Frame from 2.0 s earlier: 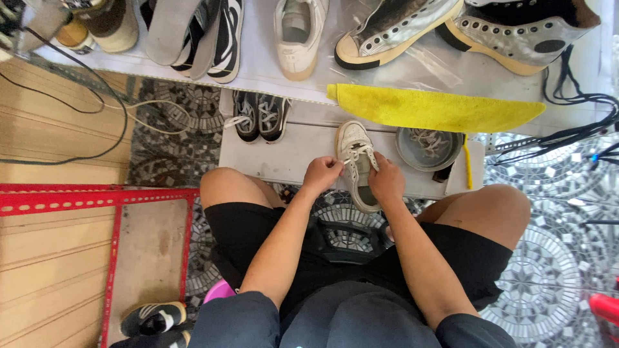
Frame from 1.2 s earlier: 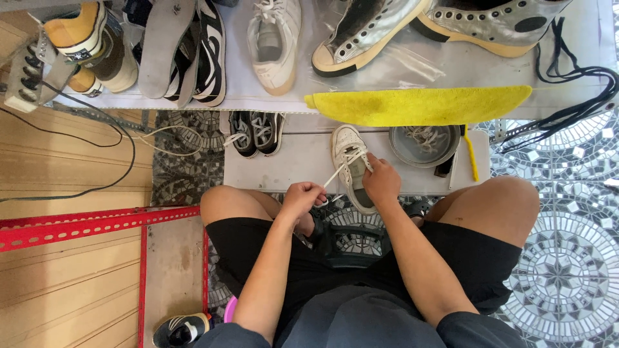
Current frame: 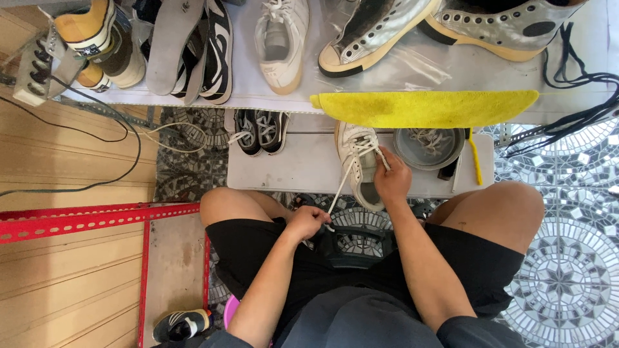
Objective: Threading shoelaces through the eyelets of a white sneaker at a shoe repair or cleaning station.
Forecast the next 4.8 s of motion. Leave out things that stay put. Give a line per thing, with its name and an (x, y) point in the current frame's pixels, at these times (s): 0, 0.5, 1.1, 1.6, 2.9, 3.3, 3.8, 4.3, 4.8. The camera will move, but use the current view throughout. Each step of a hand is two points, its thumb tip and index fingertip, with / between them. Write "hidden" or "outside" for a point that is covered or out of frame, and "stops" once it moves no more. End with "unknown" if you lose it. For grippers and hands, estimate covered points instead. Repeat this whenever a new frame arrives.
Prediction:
white low-top sneaker: (361, 165) (357, 169) (353, 183) (348, 176) (351, 181) (358, 179) (356, 177) (354, 177) (349, 155)
white shoelace: (348, 169) (347, 175) (345, 175) (341, 169) (346, 173) (346, 175) (323, 175) (296, 189) (412, 230)
left hand: (328, 213)/(329, 220) (341, 223)/(340, 225) (339, 180)/(331, 178) (333, 178)/(330, 175) (340, 186)/(341, 190) (326, 188)/(327, 190) (238, 188)/(246, 204) (127, 242)/(162, 269) (383, 234)/(401, 247)
right hand: (382, 156)/(380, 147) (378, 163)/(377, 154) (372, 185)/(361, 168) (369, 176)/(362, 158) (369, 183)/(361, 169) (377, 181)/(369, 168) (373, 179)/(368, 165) (366, 179)/(365, 165) (360, 178)/(360, 166)

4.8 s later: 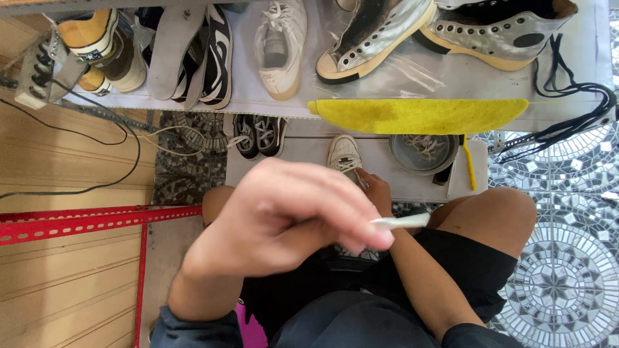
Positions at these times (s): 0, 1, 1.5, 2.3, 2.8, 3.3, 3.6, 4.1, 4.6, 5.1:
white low-top sneaker: (344, 158) (346, 181) (345, 177) stops
white shoelace: (392, 223) (350, 166) (346, 168) (349, 163) stops
left hand: (365, 228)/(381, 239) (352, 167)/(349, 170) (352, 175)/(352, 176) (354, 175)/(354, 176) stops
right hand: (356, 180)/(355, 169) (355, 177)/(356, 172) (358, 176)/(355, 169) (365, 173)/(362, 167) stops

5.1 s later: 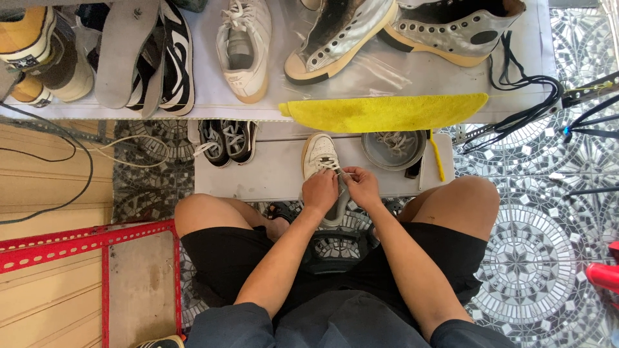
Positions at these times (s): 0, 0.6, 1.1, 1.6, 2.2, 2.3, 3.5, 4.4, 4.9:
white shoelace: (328, 165) (326, 165) (324, 164) (323, 164) (325, 167) (324, 167) (306, 164) (312, 159) (315, 160)
left hand: (336, 176)/(333, 180) (333, 176)/(330, 177) (332, 173)/(330, 175) (326, 174)/(327, 172) (326, 169)/(323, 172) (325, 169)/(322, 172) (271, 141)/(266, 157) (286, 132)/(292, 139) (305, 139)/(307, 140)
right hand: (342, 175)/(343, 170) (341, 176)/(339, 170) (338, 175)/(335, 170) (330, 175)/(332, 169) (335, 168)/(334, 169) (336, 168)/(334, 170) (328, 169)/(331, 172) (342, 170)/(337, 173) (327, 169)/(325, 173)

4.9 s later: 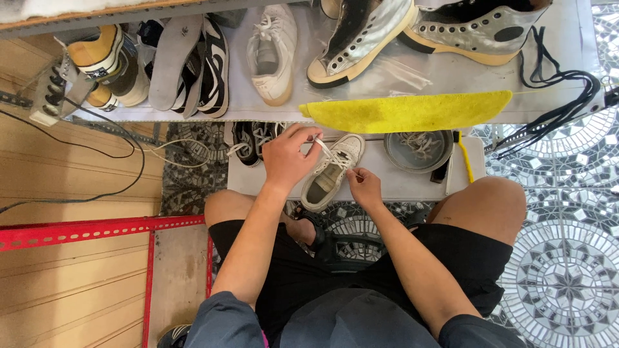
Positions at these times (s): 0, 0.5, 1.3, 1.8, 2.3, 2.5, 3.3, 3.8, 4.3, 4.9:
left hand: (320, 135)/(321, 135) (313, 128)/(317, 127) (318, 135)/(323, 130) (328, 139)/(331, 137) (328, 142)/(329, 140) (336, 149)/(334, 148) (332, 146)/(331, 145) (332, 152)/(329, 151) stops
right hand: (349, 170)/(347, 174) (355, 178)/(352, 182) (335, 185)/(333, 189) (340, 176)/(334, 186) (339, 187)/(333, 187) (336, 183)/(336, 196) (337, 187)/(336, 193) (337, 177)/(333, 184) stops

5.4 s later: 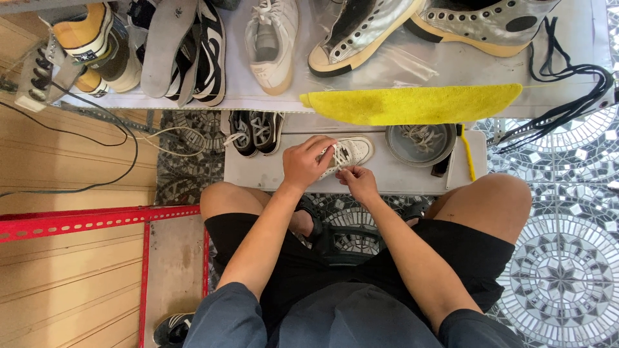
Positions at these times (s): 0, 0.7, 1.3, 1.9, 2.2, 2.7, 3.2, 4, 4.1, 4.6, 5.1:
left hand: (333, 147)/(335, 142) (337, 152)/(339, 151) (334, 154)/(337, 152) (332, 154)/(336, 153) (334, 156)/(337, 154) (333, 157)/(335, 156) stops

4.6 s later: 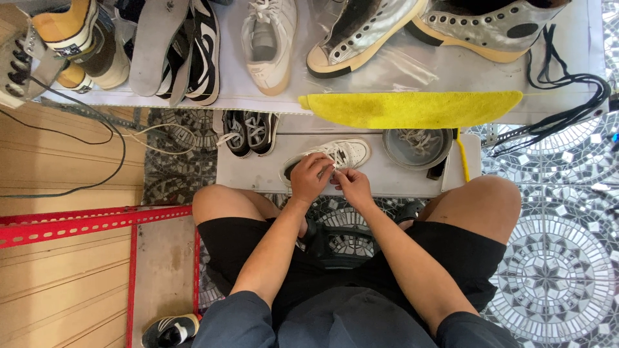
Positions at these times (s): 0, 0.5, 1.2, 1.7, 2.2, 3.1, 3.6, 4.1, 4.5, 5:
white low-top sneaker: (327, 159) (326, 159) (324, 162) (324, 163) (324, 163) (323, 162) (325, 168) (334, 176) stops
white shoelace: (337, 162) (336, 164) (336, 166) (337, 169) (336, 173) (335, 175) (338, 168) (337, 166) (335, 167) (329, 167)
left hand: (332, 164)/(332, 162) (332, 161)/(328, 158) (333, 161)/(326, 150) (332, 159)/(325, 151) (332, 155)/(323, 150) (326, 150)/(324, 149) (312, 174)/(317, 153) (327, 169)/(324, 179) (306, 172)/(309, 177) (265, 158)/(267, 172)
right hand: (335, 172)/(333, 177) (340, 178)/(339, 184) (335, 174)/(331, 180) (343, 183)/(339, 189) (343, 196)/(342, 204) (340, 210)/(337, 221) (374, 182)/(367, 187) (344, 184)/(354, 182) (351, 183)/(355, 182) (382, 160)/(376, 175)

